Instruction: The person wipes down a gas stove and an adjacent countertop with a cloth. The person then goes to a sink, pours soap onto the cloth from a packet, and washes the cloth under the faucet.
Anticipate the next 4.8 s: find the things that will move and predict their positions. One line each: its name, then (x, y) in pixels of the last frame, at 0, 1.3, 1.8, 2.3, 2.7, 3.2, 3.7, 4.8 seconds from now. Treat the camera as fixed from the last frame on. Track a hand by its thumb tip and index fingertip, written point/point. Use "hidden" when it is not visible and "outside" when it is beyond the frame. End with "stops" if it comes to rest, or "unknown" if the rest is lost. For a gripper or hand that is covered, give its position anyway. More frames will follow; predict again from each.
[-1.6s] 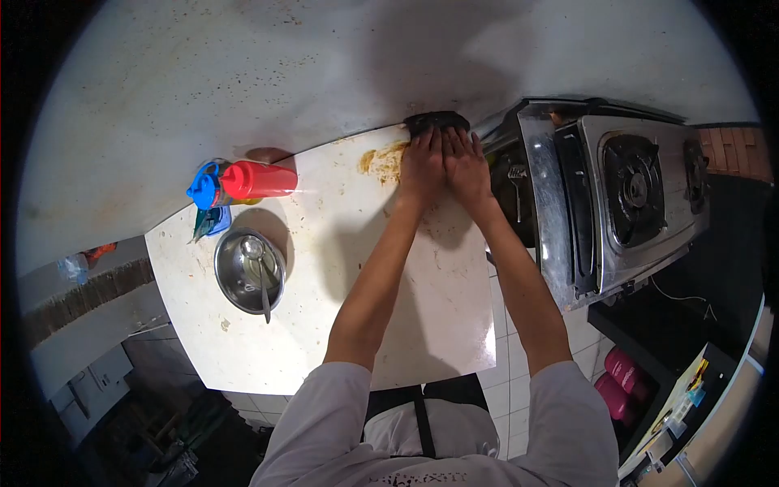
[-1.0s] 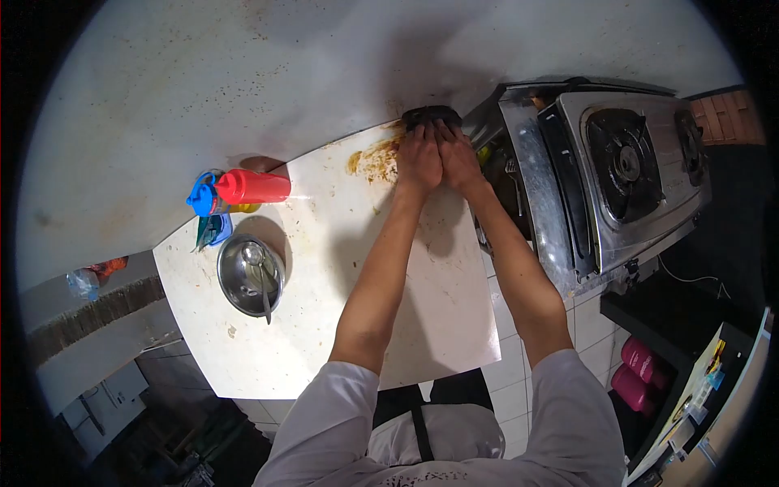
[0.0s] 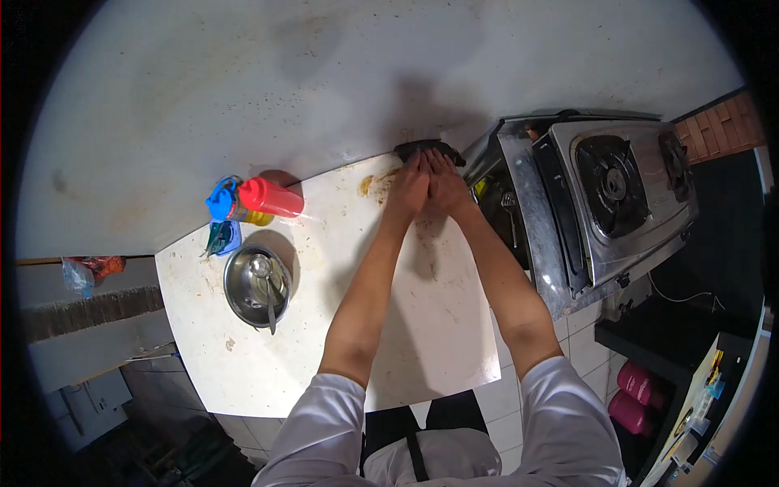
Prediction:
black cloth: (430, 150) (461, 268) (465, 291) (439, 224) (417, 174) (392, 164) (389, 169) (472, 313)
left hand: (424, 178)/(423, 150) (459, 294)/(457, 277) (463, 324)/(461, 298) (435, 255)/(432, 227) (413, 207)/(406, 174) (383, 193)/(376, 167) (378, 195)/(370, 177) (406, 355)/(402, 332)
right hand: (425, 184)/(422, 155) (463, 296)/(460, 278) (463, 324)/(462, 302) (441, 255)/(435, 230) (414, 206)/(409, 183) (385, 197)/(379, 174) (377, 200)/(376, 192) (487, 312)/(476, 299)

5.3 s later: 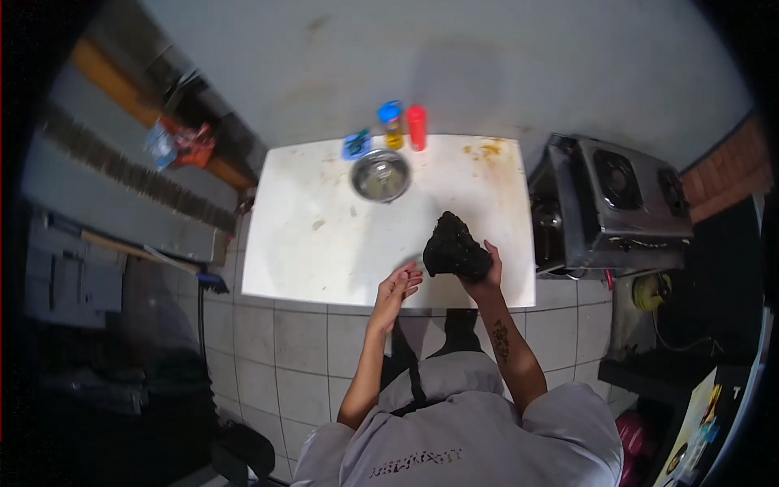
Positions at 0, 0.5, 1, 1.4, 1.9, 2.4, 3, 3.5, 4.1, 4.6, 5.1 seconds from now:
black cloth: (455, 250) (288, 289) (227, 248) (201, 213) (205, 140) (227, 64) (190, 66) (158, 94) (150, 118) stops
left hand: (404, 271)/(414, 265) (240, 321)/(252, 311) (180, 261)/(191, 256) (170, 216)/(180, 216) (190, 145)/(201, 151) (218, 70)/(225, 71) (185, 67)/(186, 69) (156, 94)/(155, 98) (148, 118)/(149, 121) stops
right hand: (485, 243)/(466, 239) (310, 293)/(295, 278) (242, 241)/(231, 237) (208, 207)/(206, 206) (206, 138)/(211, 135) (225, 57)/(236, 58) (196, 61)/(197, 62) (169, 81)/(169, 83) (127, 114)/(130, 114) (131, 111)/(131, 112) (134, 110)/(135, 109)

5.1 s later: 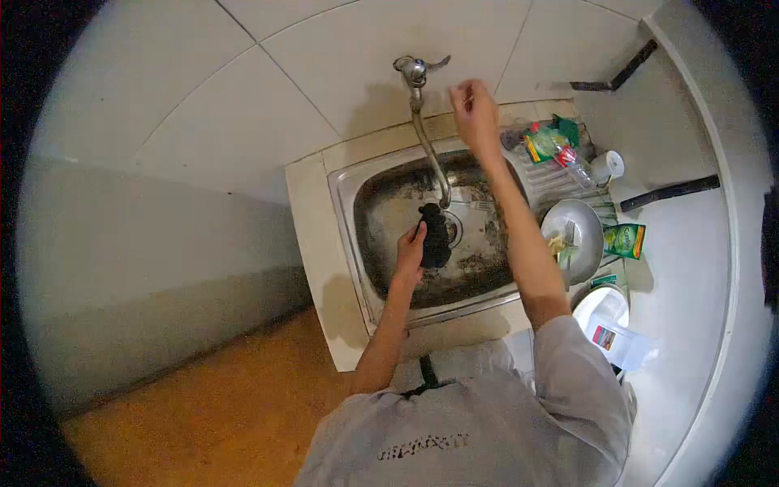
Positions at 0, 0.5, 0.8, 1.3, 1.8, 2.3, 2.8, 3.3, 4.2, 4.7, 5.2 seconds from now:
black cloth: (433, 236) (445, 226) (451, 228) (449, 228) (439, 230) (449, 223) (455, 224) (435, 224) (463, 230) (443, 236) (438, 234)
metal faucet lever handle: (438, 63) (438, 63) (438, 63) (438, 63) (438, 63) (433, 78) (432, 65) stops
left hand: (423, 221)/(424, 229) (438, 203)/(446, 210) (436, 207)/(445, 208) (433, 207)/(436, 209) (424, 217)/(434, 218) (437, 207)/(444, 207) (436, 207)/(445, 209) (426, 215)/(421, 211) (441, 199)/(444, 212) (426, 204)/(428, 214) (431, 221)/(429, 215)
right hand: (455, 89)/(463, 90) (476, 195)/(478, 200) (468, 221)/(456, 220) (464, 220)/(469, 219) (460, 187)/(466, 180) (438, 82)/(439, 80) (435, 64)/(426, 51) (451, 212)/(453, 210) (470, 228)/(474, 213) (449, 224)/(450, 219) (441, 219)/(442, 214)

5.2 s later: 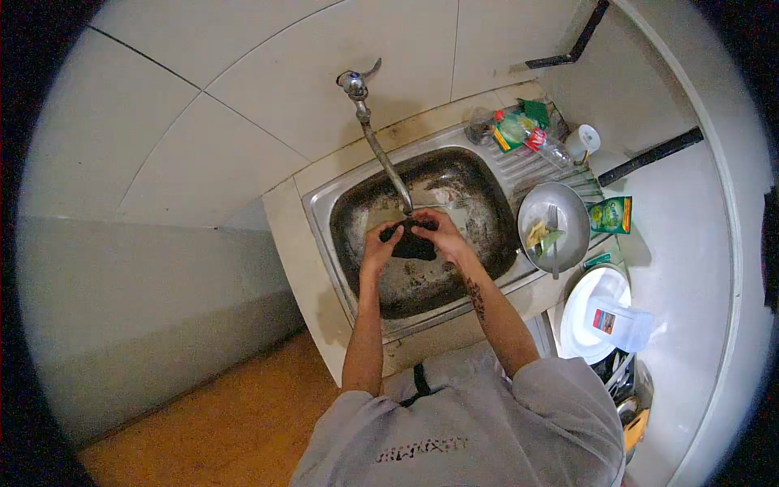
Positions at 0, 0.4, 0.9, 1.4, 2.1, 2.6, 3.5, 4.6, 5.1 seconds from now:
black cloth: (411, 241) (417, 241) (413, 242) (428, 238) (417, 238) (427, 236) (413, 238) (430, 231) (399, 222)
left hand: (404, 229)/(401, 223) (408, 222)/(406, 216) (402, 220)/(400, 220) (427, 221)/(420, 228) (416, 225)/(411, 225) (420, 210)/(419, 208) (394, 205)/(395, 214) (415, 194)/(413, 198) (399, 200)/(393, 200)
right hand: (411, 226)/(412, 220) (413, 224)/(413, 217) (413, 223)/(416, 219) (433, 211)/(434, 210) (418, 225)/(421, 218) (428, 221)/(430, 222) (409, 221)/(409, 223) (434, 202)/(437, 206) (394, 238)/(393, 228)

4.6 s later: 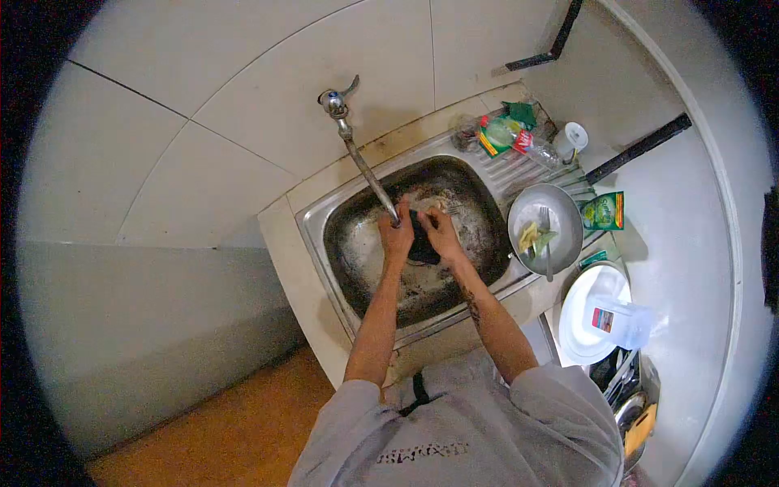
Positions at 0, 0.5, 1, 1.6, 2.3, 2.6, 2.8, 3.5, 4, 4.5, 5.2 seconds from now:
black cloth: (421, 241) (389, 235) (406, 238) (411, 243) (423, 234) (422, 232) (414, 234) (393, 235) (401, 231) (408, 232) (396, 245)
left hand: (404, 206)/(403, 209) (387, 213)/(382, 213) (392, 198)/(395, 208) (391, 218)/(396, 219) (412, 216)/(408, 214) (404, 203)/(402, 216) (404, 205)/(395, 224) (369, 199)/(369, 215) (404, 212)/(395, 207) (386, 210)/(383, 208) (388, 225)/(395, 226)
right hand: (423, 212)/(427, 216) (385, 251)/(384, 241) (413, 248)/(412, 235) (414, 248)/(420, 232) (430, 248)/(429, 231) (427, 246)/(424, 230) (420, 244)/(421, 234) (394, 258)/(394, 242) (406, 240)/(408, 224) (399, 241)/(403, 226) (385, 229)/(396, 219)

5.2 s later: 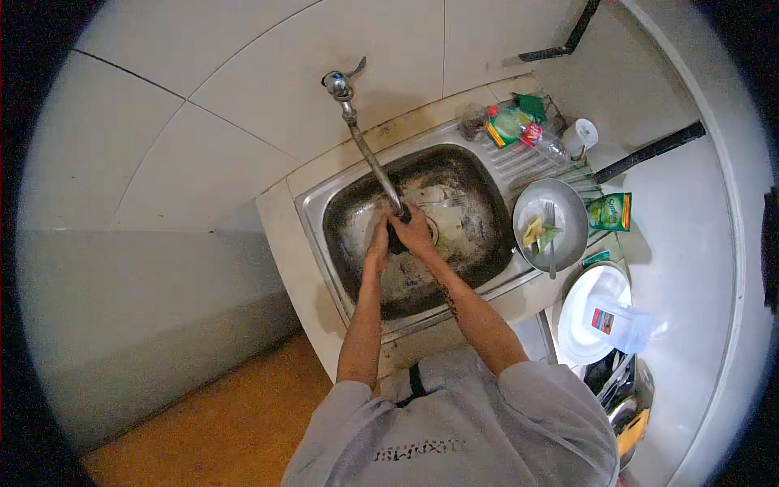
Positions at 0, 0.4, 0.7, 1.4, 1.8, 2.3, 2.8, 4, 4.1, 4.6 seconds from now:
black cloth: (397, 234) (414, 229) (421, 229) (406, 232) (411, 232) (408, 225) (415, 213) (417, 239) (414, 242) hidden
left hand: (389, 212)/(396, 214) (401, 207)/(400, 207) (419, 216)/(403, 210) (405, 248)/(399, 225) (400, 232)/(398, 222) (406, 211)/(396, 216) (419, 232)/(409, 216) (405, 229)/(409, 217) (407, 229)/(405, 223) (405, 215)/(400, 217)
right hand: (386, 216)/(398, 206) (405, 215)/(415, 201) (413, 244)/(406, 224) (405, 248)/(405, 233) (410, 245)/(411, 233) (413, 224)/(418, 220) (421, 221)/(422, 202) (412, 251)/(408, 233) (409, 251)/(404, 235) (402, 231)/(409, 225)

